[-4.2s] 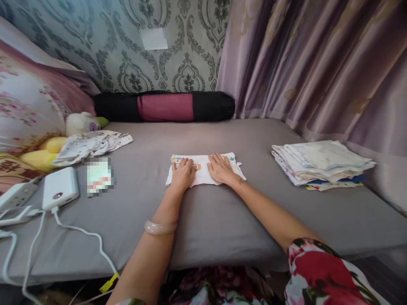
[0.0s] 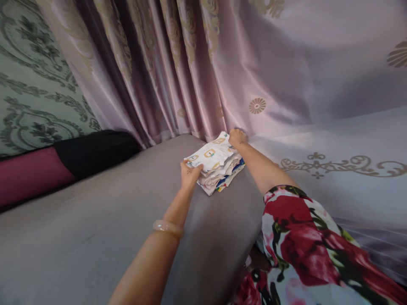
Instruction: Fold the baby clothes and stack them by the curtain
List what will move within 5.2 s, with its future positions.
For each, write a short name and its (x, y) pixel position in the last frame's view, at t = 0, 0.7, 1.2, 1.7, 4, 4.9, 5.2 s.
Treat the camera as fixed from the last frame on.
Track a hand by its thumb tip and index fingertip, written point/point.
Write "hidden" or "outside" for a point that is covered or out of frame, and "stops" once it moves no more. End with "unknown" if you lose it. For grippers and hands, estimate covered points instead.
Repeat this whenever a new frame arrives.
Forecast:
folded white baby garment with orange prints: (211, 154) (209, 156) (190, 162) stops
white long-sleeved baby shirt with hippo print: outside outside outside outside hidden outside (17, 229)
left hand: (202, 165)/(192, 158) (207, 173)/(202, 166) (174, 193)/(170, 180) (78, 238)/(86, 232) outside (14, 189)/outside (34, 202)/(3, 189)
right hand: (232, 138)/(231, 136) (227, 142)/(229, 145) (197, 154)/(200, 150) (189, 157)/(188, 153) (83, 251)/(88, 234) (90, 204)/(87, 192) (105, 180)/(99, 180)

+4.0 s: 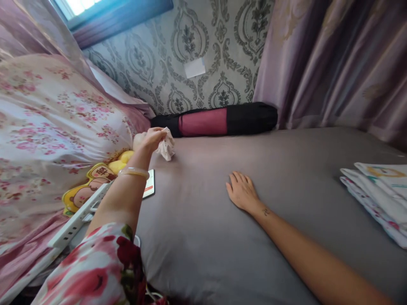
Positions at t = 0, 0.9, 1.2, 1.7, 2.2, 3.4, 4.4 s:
white long-sleeved baby shirt with hippo print: (166, 146) (242, 153) (245, 154) (265, 171) (270, 175) (256, 167) (237, 140)
left hand: (168, 135)/(170, 130) (233, 129)/(230, 116) (230, 141)/(225, 127) (241, 158)/(242, 154) (252, 159)/(253, 159) (228, 165)/(226, 161) (206, 124)/(206, 129)
right hand: (228, 184)/(230, 176) (253, 159)/(253, 150) (275, 147)/(268, 145) (279, 169)/(291, 175) (266, 162)/(256, 159) (274, 148)/(271, 151) (274, 121)/(267, 126)

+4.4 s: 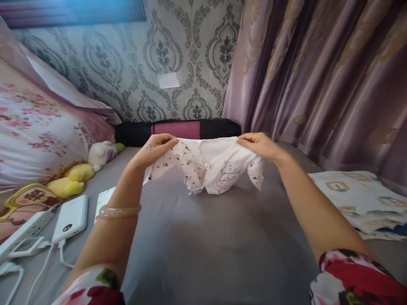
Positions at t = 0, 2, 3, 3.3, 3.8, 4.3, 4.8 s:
white long-sleeved baby shirt with hippo print: (207, 163) (203, 168) (207, 195) (206, 184) (206, 181) stops
right hand: (237, 142)/(232, 144) (234, 133)/(231, 137) (216, 167)/(216, 168) (215, 160)/(216, 161) (217, 155)/(220, 159) (233, 170)/(236, 171) (246, 164)/(246, 165)

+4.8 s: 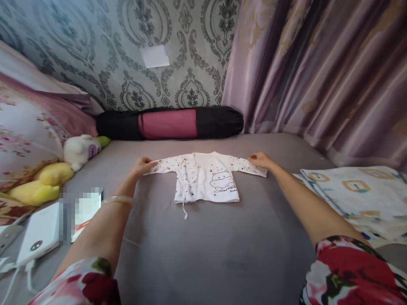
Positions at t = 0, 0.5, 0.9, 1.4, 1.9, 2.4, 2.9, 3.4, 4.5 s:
left hand: (159, 162)/(154, 164) (149, 163)/(146, 158) (170, 181)/(168, 183) (180, 200)/(176, 191) (177, 197)/(177, 190) (172, 199)/(173, 189) (171, 196)/(173, 188) (193, 193)/(189, 189) (203, 193)/(205, 195)
right hand: (248, 159)/(248, 159) (260, 162)/(253, 158) (233, 167)/(229, 166) (203, 191)/(203, 184) (230, 205)/(230, 183) (234, 199)/(230, 182) (230, 192)/(228, 188) (205, 196)/(203, 189) (200, 178)/(199, 178)

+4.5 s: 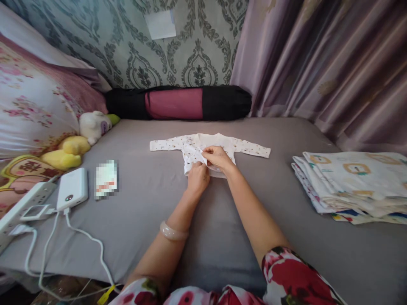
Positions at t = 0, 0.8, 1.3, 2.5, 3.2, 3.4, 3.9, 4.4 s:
left hand: (205, 169)/(207, 171) (183, 165)/(179, 165) (179, 169)/(178, 162) (194, 163)/(192, 156) (201, 164)/(196, 165) (199, 164)/(197, 166) (196, 166)/(195, 168) (195, 165)/(193, 168)
right hand: (203, 154)/(202, 154) (234, 158)/(234, 159) (231, 171)/(234, 164) (206, 143)/(206, 142) (214, 146)/(209, 146) (211, 143)/(209, 143) (207, 145)/(208, 137) (200, 174)/(201, 162)

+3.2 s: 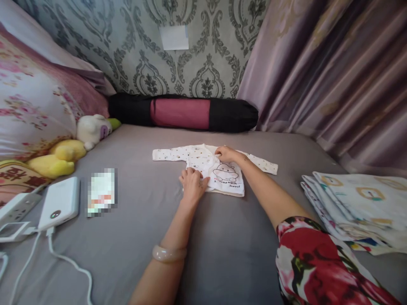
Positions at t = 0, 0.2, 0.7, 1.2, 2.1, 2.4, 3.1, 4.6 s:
left hand: (208, 179)/(202, 179) (205, 178)/(203, 180) (203, 181)/(200, 182) (201, 180)/(199, 182) (243, 196)/(243, 192) (244, 193)/(242, 194) (225, 181)/(225, 175) (211, 178)/(204, 169)
right hand: (220, 158)/(215, 158) (217, 156)/(215, 155) (214, 157)/(214, 150) (207, 190)/(207, 176) (241, 168)/(236, 168) (242, 166)/(237, 167) (228, 162)/(222, 159) (198, 152)/(200, 146)

